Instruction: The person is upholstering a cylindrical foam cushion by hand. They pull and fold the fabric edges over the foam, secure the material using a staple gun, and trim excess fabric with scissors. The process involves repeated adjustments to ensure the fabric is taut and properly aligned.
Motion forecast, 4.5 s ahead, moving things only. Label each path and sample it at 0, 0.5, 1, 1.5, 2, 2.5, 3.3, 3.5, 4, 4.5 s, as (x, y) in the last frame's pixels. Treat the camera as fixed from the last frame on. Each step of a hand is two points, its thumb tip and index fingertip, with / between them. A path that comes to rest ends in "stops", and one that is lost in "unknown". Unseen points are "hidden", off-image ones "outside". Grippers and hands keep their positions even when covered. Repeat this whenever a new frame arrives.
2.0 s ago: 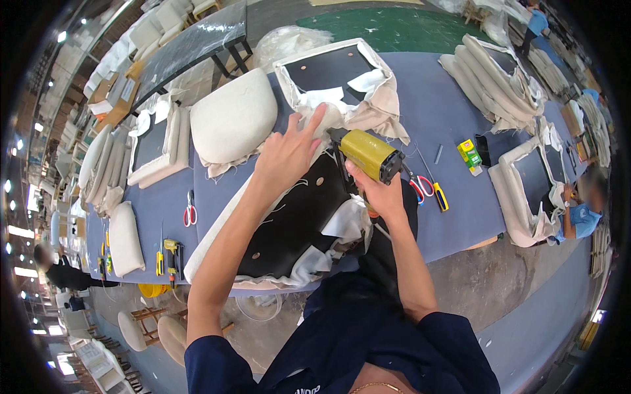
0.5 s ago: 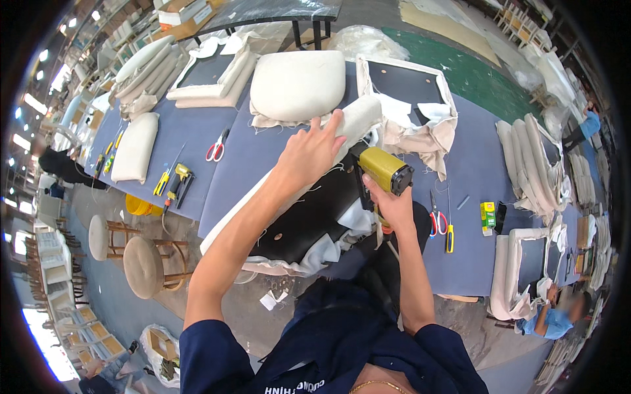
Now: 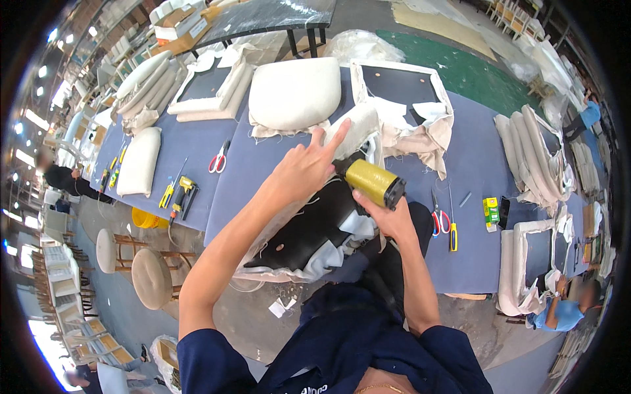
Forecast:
cream seat cushion with black backing: (311, 207) (314, 204) (303, 205) (297, 217) (298, 218) (270, 238) (267, 220) (264, 223) (269, 219) (265, 223)
yellow pneumatic staple gun: (372, 182) (395, 224) (342, 198) (343, 198) (361, 211) (298, 219) (296, 236) (297, 236) (282, 246) (282, 265)
left hand: (326, 168)/(344, 119) (340, 149)/(340, 130) (304, 160)/(297, 136) (298, 185)/(312, 136) (289, 161)/(303, 164) (246, 210)/(237, 195) (253, 238)/(242, 194) (222, 220)/(240, 215) (243, 249)/(227, 220) (241, 263)/(229, 226)
right hand: (354, 191)/(359, 183) (371, 232)/(377, 219) (328, 211)/(336, 201) (327, 207)/(332, 199) (342, 227)/(349, 215) (291, 234)/(296, 224) (287, 252)/(293, 243) (285, 253)/(289, 246) (274, 262)/(275, 252) (278, 281)/(277, 268)

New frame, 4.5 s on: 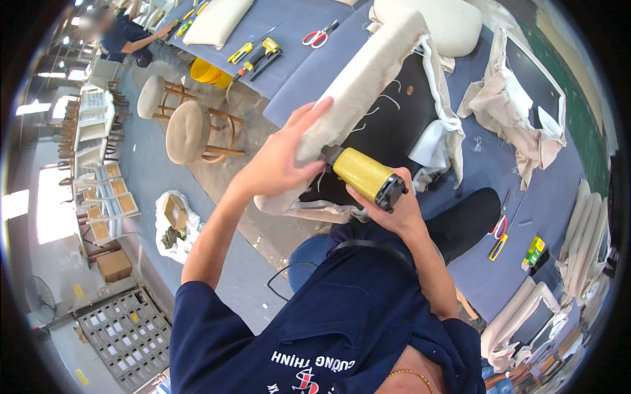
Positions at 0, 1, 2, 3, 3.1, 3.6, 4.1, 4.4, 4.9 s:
cream seat cushion with black backing: (370, 118) (365, 121) (351, 116) (367, 118) (382, 113) (441, 103) (495, 132) (529, 180) (534, 169)
yellow pneumatic staple gun: (365, 176) (348, 201) (344, 186) (397, 192) (408, 179) (450, 167) (481, 157) (510, 228) (495, 250)
left hand: (316, 150)/(324, 101) (304, 181)/(307, 122) (301, 182)/(290, 136) (313, 163)/(314, 131) (324, 148)/(324, 126) (377, 127)/(364, 100) (455, 136)/(446, 72) (517, 157)/(519, 127) (524, 118)/(524, 100)
right hand: (350, 191)/(356, 176) (339, 213)/(341, 197) (331, 202)/(333, 188) (367, 214)/(374, 191) (379, 203)/(384, 178) (428, 191)/(424, 159) (477, 190)/(471, 156) (499, 231)/(508, 232) (486, 251)/(495, 255)

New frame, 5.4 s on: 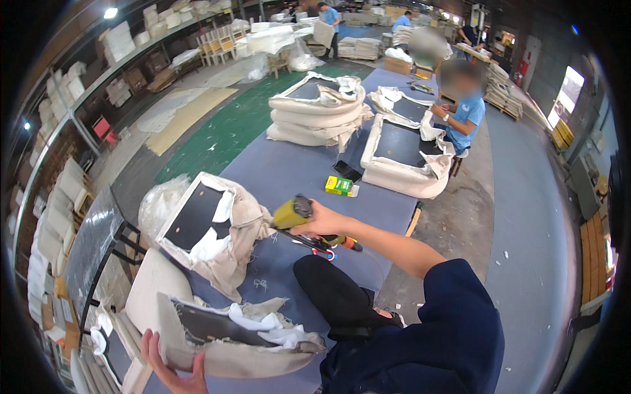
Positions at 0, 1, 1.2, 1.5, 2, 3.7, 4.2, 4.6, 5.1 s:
cream seat cushion with black backing: (232, 335) (227, 358) (229, 357) (229, 354) (210, 365) (237, 331) (204, 380) (219, 388) (270, 345)
yellow pneumatic staple gun: (296, 217) (229, 317) (231, 314) (235, 306) (301, 222) (355, 227) stops
left hand: (197, 351)/(157, 330) (210, 329)/(172, 308) (209, 323)/(175, 303) (215, 319)/(177, 296) (220, 323)/(174, 322) (213, 387)/(202, 387) (175, 371)/(146, 371) (206, 367)/(175, 339) (260, 316)/(233, 284)
right hand: (295, 232)/(296, 214) (250, 309)/(213, 307) (249, 307)/(217, 304) (254, 302)/(225, 294) (311, 233)/(300, 219) (260, 189)/(250, 190) (234, 380)/(199, 354) (215, 364)/(192, 333) (233, 305)/(223, 303)

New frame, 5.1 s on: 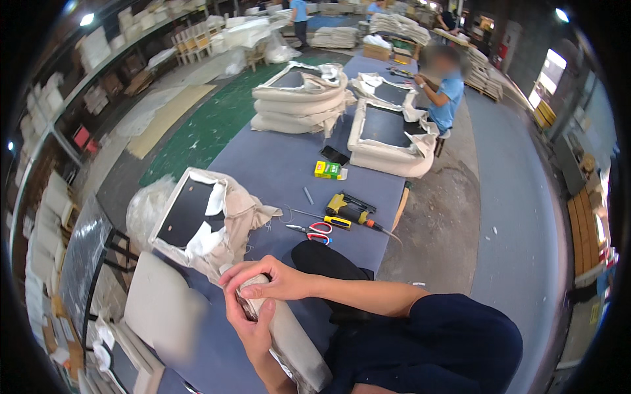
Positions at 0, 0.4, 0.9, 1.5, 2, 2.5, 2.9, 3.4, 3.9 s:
cream seat cushion with black backing: (284, 330) (269, 333) (260, 331) (271, 300) (266, 282) (264, 312) (257, 319) (253, 316) (245, 356)
yellow pneumatic staple gun: (348, 208) (348, 208) (348, 208) (348, 208) (344, 209) (355, 207) (340, 250) (341, 268) (350, 200)
left hand: (271, 301)/(237, 272) (249, 310)/(211, 283) (203, 293)/(203, 266) (262, 289)/(241, 254) (280, 292)/(257, 245) (292, 283)/(267, 237) (286, 287)/(259, 241) (288, 293)/(258, 240) (318, 368)/(289, 342)
right hand: (242, 292)/(230, 293) (218, 295)/(213, 300) (210, 320)/(192, 290) (296, 261)/(295, 221) (353, 224)/(347, 203) (351, 214)/(349, 212) (335, 279)/(325, 260) (342, 292)/(329, 279) (350, 208)/(347, 203)

